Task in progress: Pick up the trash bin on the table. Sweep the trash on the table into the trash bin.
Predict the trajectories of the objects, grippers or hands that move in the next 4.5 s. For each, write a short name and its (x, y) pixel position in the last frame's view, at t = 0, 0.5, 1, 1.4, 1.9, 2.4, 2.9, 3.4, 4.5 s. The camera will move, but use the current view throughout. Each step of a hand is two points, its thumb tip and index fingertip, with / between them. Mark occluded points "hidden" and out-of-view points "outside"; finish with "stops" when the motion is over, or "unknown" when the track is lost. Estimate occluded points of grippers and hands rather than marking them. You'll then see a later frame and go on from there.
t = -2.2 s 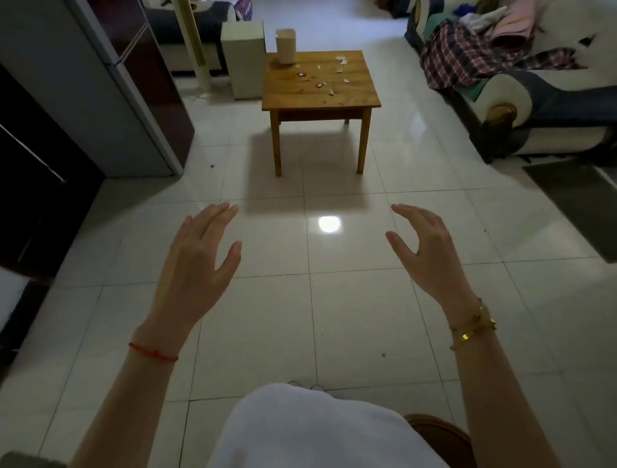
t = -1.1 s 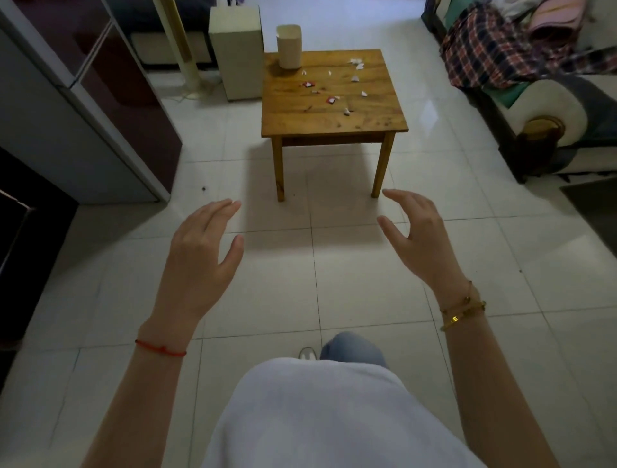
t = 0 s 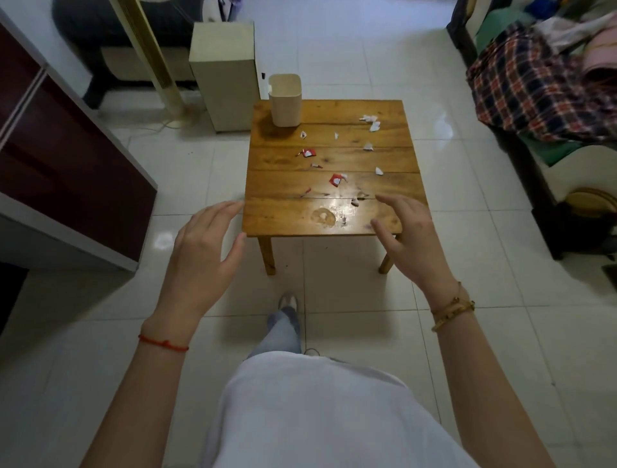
small cream trash bin: (285, 99) (285, 99) (285, 99) (285, 99) (285, 100) (287, 100) (290, 126) (300, 186) (344, 264)
left hand: (241, 236)/(240, 204) (243, 120)/(243, 97) (257, 86)/(256, 74) (267, 82)/(262, 79) (274, 95)/(266, 101) (274, 94)/(270, 87) (274, 124)/(268, 115) (289, 190)/(276, 178) (332, 270)/(325, 257)
right hand: (375, 221)/(378, 199) (343, 126)/(348, 110) (333, 89)/(337, 80) (328, 88)/(330, 82) (321, 112)/(322, 107) (320, 112)/(322, 107) (327, 137)/(329, 129) (347, 174)/(347, 164) (355, 205)/(354, 191)

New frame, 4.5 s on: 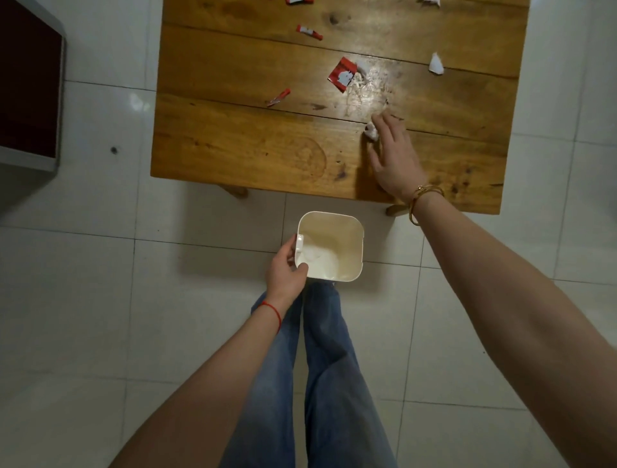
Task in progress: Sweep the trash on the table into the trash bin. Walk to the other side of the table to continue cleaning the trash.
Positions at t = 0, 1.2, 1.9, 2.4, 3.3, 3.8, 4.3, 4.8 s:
small cream trash bin: (330, 247) (311, 228) (307, 223) (301, 224) (291, 232) (342, 237) (487, 306) outside
red square candy wrapper: (342, 74) (342, 74) (312, 153) (303, 207) stops
left hand: (302, 267)/(297, 237) (285, 248)/(278, 219) (283, 239)/(277, 212) (275, 239)/(268, 212) (272, 251)/(269, 223) (298, 258)/(300, 209) (448, 309)/(465, 245) outside
right hand: (372, 146)/(377, 115) (340, 117)/(345, 85) (312, 180)/(305, 160) (302, 126)/(300, 106) (295, 232)/(287, 206) (392, 249)/(397, 219) (600, 374)/outside outside

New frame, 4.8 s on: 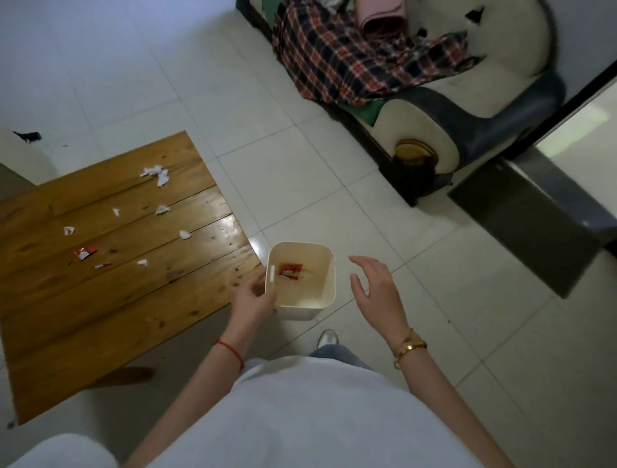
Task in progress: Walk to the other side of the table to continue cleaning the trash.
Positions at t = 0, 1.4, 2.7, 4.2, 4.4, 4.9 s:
small cream trash bin: (301, 279) (243, 137) (239, 186) (237, 193) (241, 197) (238, 200)
triangular white paper scrap: (184, 234) (184, 234) (184, 234) (217, 217) hidden hidden
left hand: (274, 294)/(270, 266) (243, 155)/(220, 154) (253, 191)/(242, 204) (250, 197)/(240, 209) (251, 199)/(241, 212) (252, 205)/(243, 219)
right hand: (355, 275)/(352, 259) (236, 90)/(225, 90) (174, 196)/(155, 204) (220, 197)/(213, 211) (235, 187)/(233, 200) (163, 237)/(143, 247)

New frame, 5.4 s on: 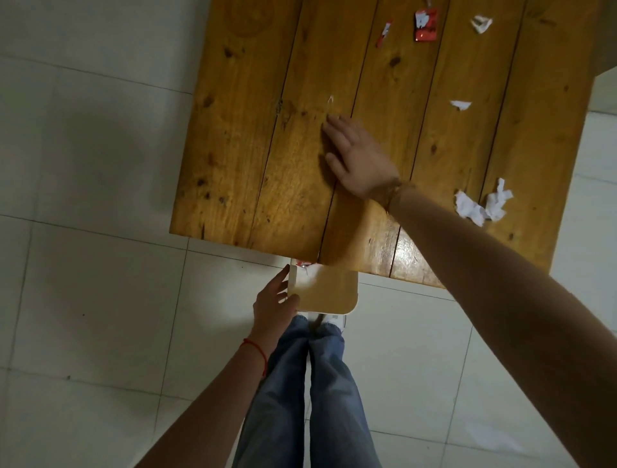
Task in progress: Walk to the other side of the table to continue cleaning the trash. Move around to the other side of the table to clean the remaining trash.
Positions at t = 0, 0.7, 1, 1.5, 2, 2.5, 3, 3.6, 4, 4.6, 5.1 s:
small cream trash bin: (324, 288) (323, 312) (340, 337) (424, 423) outside outside outside outside outside outside (598, 228)
left hand: (295, 300)/(292, 267) (299, 328)/(298, 295) (301, 361)/(305, 314) (361, 444)/(366, 358) outside/(582, 445) outside outside outside outside outside (609, 259)/(566, 257)
right hand: (328, 155)/(329, 123) (342, 315)/(339, 284) (397, 337)/(400, 303) outside/(573, 467) outside outside outside outside outside outside (528, 201)/(494, 201)

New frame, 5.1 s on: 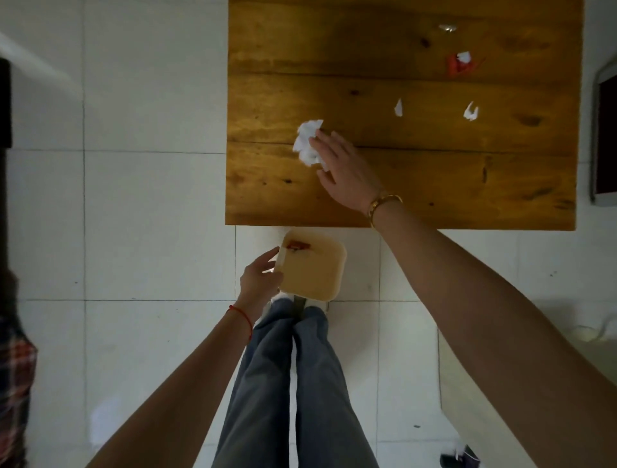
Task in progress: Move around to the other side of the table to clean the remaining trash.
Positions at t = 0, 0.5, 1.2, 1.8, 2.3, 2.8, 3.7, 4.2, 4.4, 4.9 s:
small cream trash bin: (311, 265) (316, 258) (347, 283) (428, 267) (426, 259) (418, 256) (417, 254) (416, 268) (436, 276) (576, 313)
large crumpled white tissue: (308, 143) (306, 197) hidden hidden hidden hidden hidden hidden hidden hidden
left hand: (283, 275)/(279, 250) (294, 267)/(286, 245) (323, 293)/(313, 265) (403, 280)/(394, 257) (409, 278)/(395, 257) (406, 271)/(392, 247) (398, 269)/(383, 248) (406, 282)/(389, 262) (421, 297)/(404, 270) (532, 339)/(515, 285)
right hand: (321, 168)/(315, 139) (320, 228)/(312, 202) (376, 262)/(381, 234) (493, 185)/(491, 160) (468, 137)/(468, 108) (439, 245)/(420, 220) (407, 142)/(398, 119) (427, 274)/(412, 252) (452, 275)/(441, 252) outside

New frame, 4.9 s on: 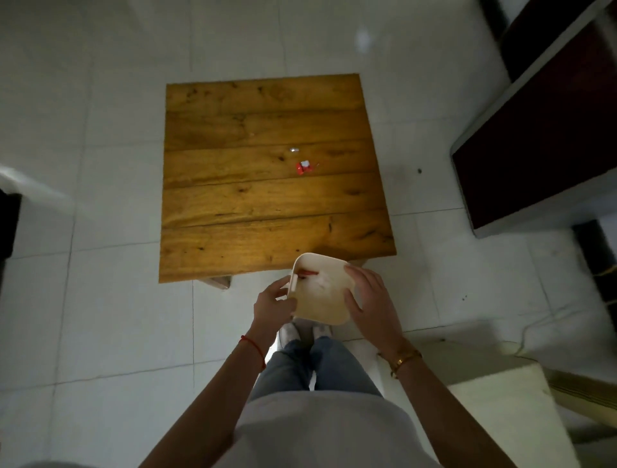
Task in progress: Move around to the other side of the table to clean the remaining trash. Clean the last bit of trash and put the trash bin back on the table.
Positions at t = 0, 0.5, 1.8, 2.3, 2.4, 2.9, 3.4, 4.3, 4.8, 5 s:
small cream trash bin: (321, 289) (376, 288) (522, 135) (478, 55) (466, 52) (428, 45) (427, 72) (395, 140) (388, 149) (387, 151)
red and white wrapper strip: (294, 150) (294, 150) (294, 150) (294, 150) (294, 150) (294, 150) (294, 150) (294, 150) (308, 155) (337, 159)
left hand: (293, 305)/(293, 279) (344, 296)/(348, 270) (504, 146)/(492, 135) (465, 71)/(451, 63) (455, 66)/(440, 62) (435, 58)/(422, 68) (440, 81)/(426, 95) (406, 151)/(395, 160) (401, 161)/(389, 169) (398, 162)/(387, 170)
right hand: (347, 289)/(347, 267) (416, 300)/(424, 278) (582, 128)/(576, 114) (511, 29)/(501, 18) (494, 22)/(481, 14) (437, 8)/(420, 9) (412, 46)/(395, 51) (321, 135)/(302, 136) (327, 149)/(309, 154) (356, 147)/(342, 157)

